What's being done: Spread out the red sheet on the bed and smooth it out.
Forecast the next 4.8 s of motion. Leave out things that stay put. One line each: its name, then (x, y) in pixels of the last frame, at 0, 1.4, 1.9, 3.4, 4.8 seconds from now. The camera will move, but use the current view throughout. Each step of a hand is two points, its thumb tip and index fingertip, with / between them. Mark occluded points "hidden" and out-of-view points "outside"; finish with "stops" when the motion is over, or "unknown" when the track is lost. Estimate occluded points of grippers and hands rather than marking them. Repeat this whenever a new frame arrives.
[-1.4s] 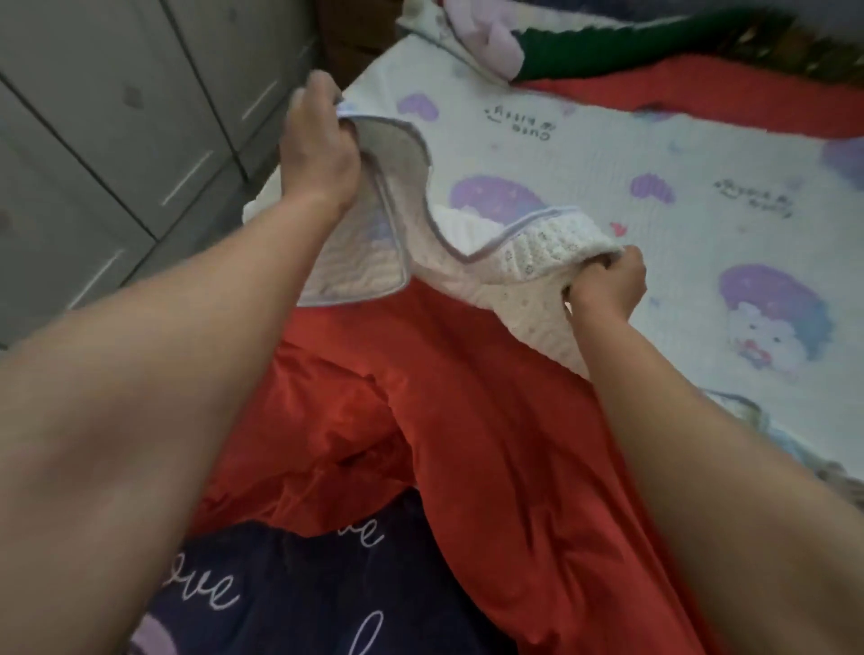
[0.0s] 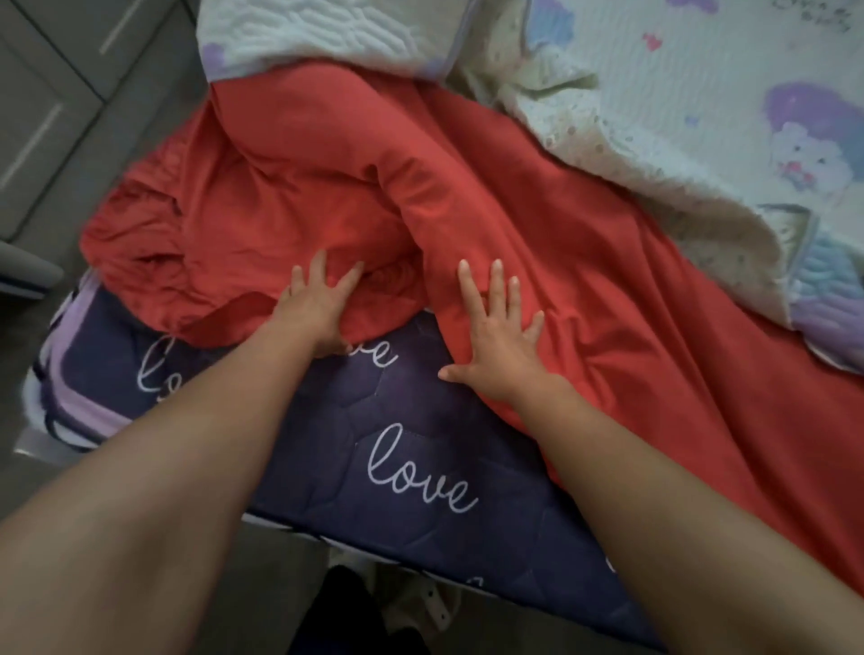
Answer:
red sheet: (567, 277) (489, 313) (447, 335) (591, 330) (571, 318)
left hand: (348, 351)/(358, 259) (25, 317)/(46, 305) (34, 380)/(55, 372) (408, 356)/(425, 354) (408, 398)/(444, 345)
right hand: (440, 374)/(466, 261) (403, 407)/(393, 380) (385, 476)/(388, 419) (558, 485)/(558, 475) (587, 460)/(552, 446)

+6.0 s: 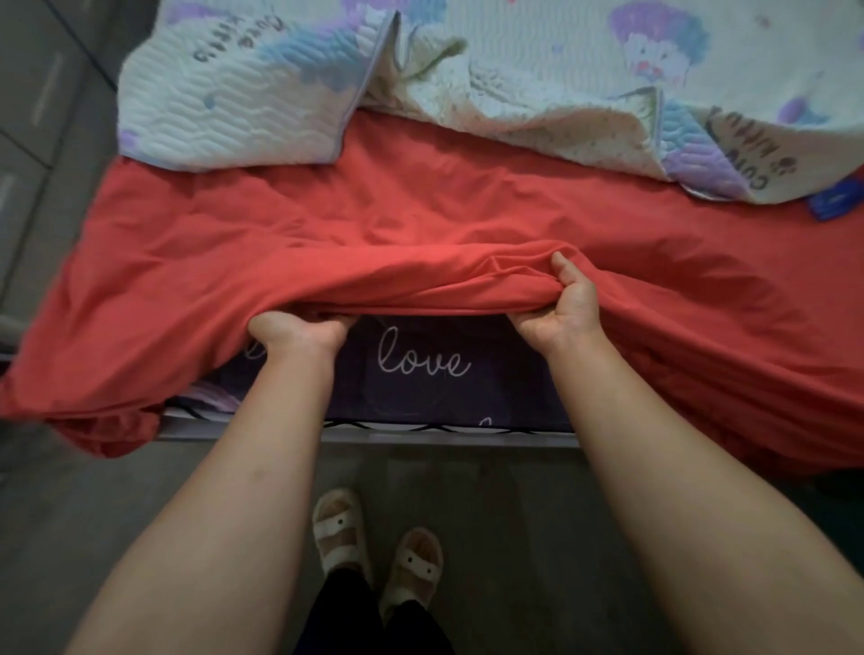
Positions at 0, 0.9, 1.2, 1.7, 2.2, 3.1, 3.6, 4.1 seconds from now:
red sheet: (473, 209) (476, 249) (469, 261) (495, 270) (495, 270) (565, 261) (612, 280) (543, 251)
left hand: (279, 275)/(306, 251) (224, 434)/(223, 411) (250, 467)/(243, 476) (306, 486)/(252, 477) (572, 460)/(571, 429) (722, 431)/(731, 404) (765, 449)/(773, 416) (776, 466)/(790, 425)
right hand: (541, 252)/(522, 254) (501, 425)/(500, 428) (494, 468)/(498, 480) (579, 514)/(578, 504) (725, 520)/(709, 508) (776, 437)/(791, 449) (863, 534)/outside (833, 532)/(849, 534)

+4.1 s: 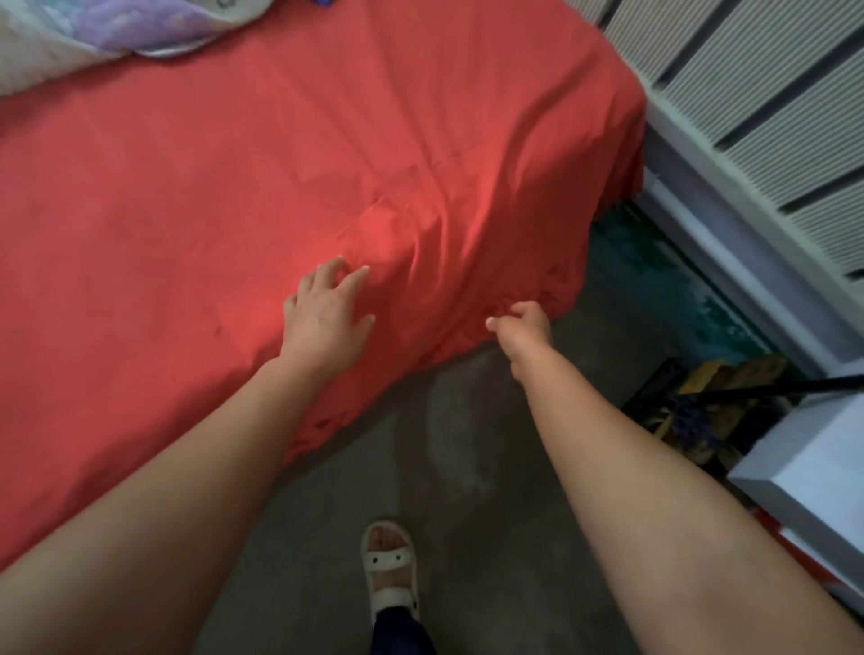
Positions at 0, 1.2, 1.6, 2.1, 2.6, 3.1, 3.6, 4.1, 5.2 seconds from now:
red sheet: (243, 203) (243, 203) (243, 203) outside outside (54, 238) (132, 294) (144, 277) outside
left hand: (371, 315)/(364, 263) outside outside outside outside outside outside outside outside
right hand: (490, 320)/(513, 307) outside outside outside outside outside outside outside outside

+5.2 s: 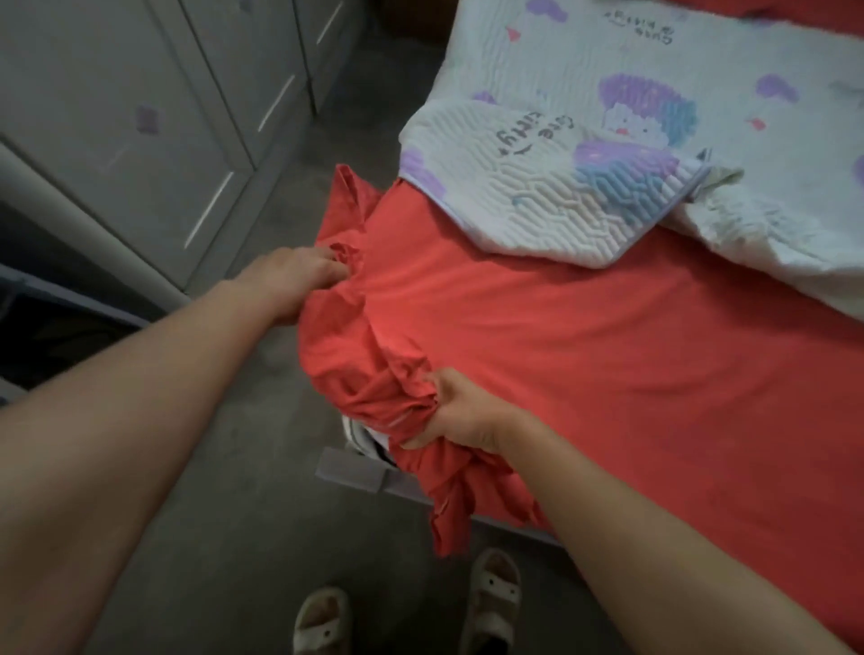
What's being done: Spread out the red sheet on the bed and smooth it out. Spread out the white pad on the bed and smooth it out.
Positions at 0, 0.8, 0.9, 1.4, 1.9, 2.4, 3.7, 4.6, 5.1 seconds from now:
red sheet: (648, 365) (638, 394) (638, 394) (638, 394) (686, 408) (657, 391) (641, 397) stops
left hand: (340, 299)/(349, 286) (324, 383)/(316, 375) (340, 407)/(325, 387) (446, 547)/(488, 470) (465, 443)/(471, 418) (461, 452)/(473, 429) (455, 512)/(487, 473) (328, 285)/(337, 267) (370, 219)/(375, 214)
right hand: (409, 451)/(397, 427) (442, 449)/(436, 448) (456, 464)/(449, 462) (558, 548)/(550, 557) (575, 562)/(571, 552) (592, 546)/(589, 532) (616, 570)/(601, 549) (465, 323)/(455, 298) (441, 246)/(451, 204)

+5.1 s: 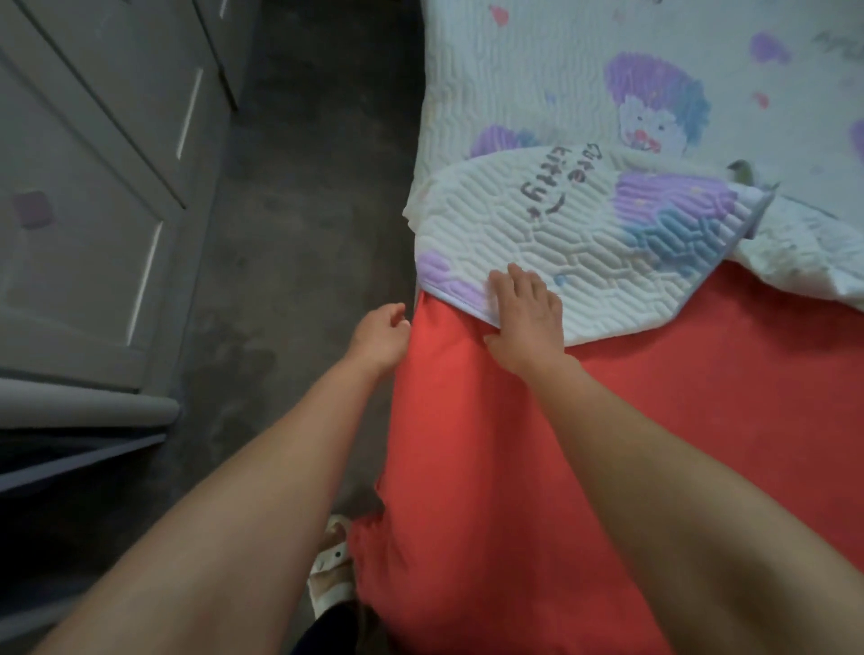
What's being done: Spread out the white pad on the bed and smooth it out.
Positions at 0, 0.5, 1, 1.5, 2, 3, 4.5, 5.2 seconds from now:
red sheet: (661, 419) (609, 447) (629, 439) (632, 432) (609, 448) outside stops
white quilted pad with purple prints: (689, 155) (685, 138) (686, 128) (683, 123) (670, 132) (694, 146) (646, 267) (648, 261)
left hand: (404, 323)/(400, 303) (442, 283)/(451, 303) (411, 262)/(441, 275) (398, 233)/(387, 234) (397, 270)/(369, 261) (575, 292)/(554, 289) (322, 602)/(315, 568) (431, 619)/(450, 552)
right hand: (493, 336)/(496, 281) (613, 188)/(613, 181) (672, 205)/(667, 201) (676, 213)/(667, 209) (601, 246)/(596, 253) (668, 347)/(686, 345) (553, 628)/(553, 640) (621, 611)/(616, 599)

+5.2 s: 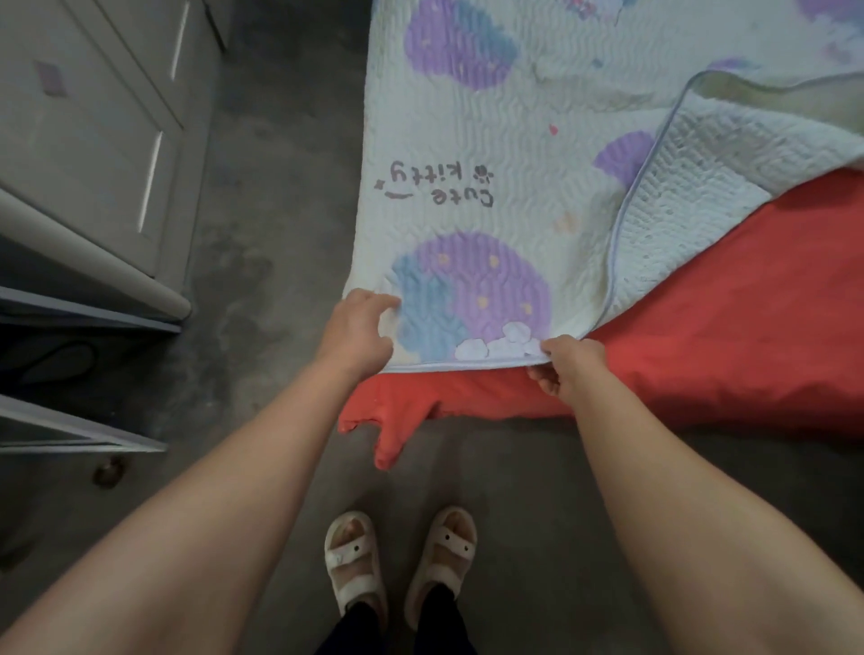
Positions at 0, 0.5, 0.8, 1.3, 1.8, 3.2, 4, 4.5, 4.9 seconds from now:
white quilted pad with purple prints: (594, 122) (615, 83) (615, 83) (615, 83) (615, 83) (831, 148) outside outside outside
left hand: (377, 338)/(393, 298) (409, 321)/(428, 304) (520, 291)/(534, 274) (686, 238)/(688, 224) (688, 170)/(676, 125) outside outside outside outside
right hand: (541, 349)/(542, 350) (568, 344)/(571, 368) (684, 307)/(677, 334) (825, 271)/(834, 283) (863, 178)/outside outside outside outside outside

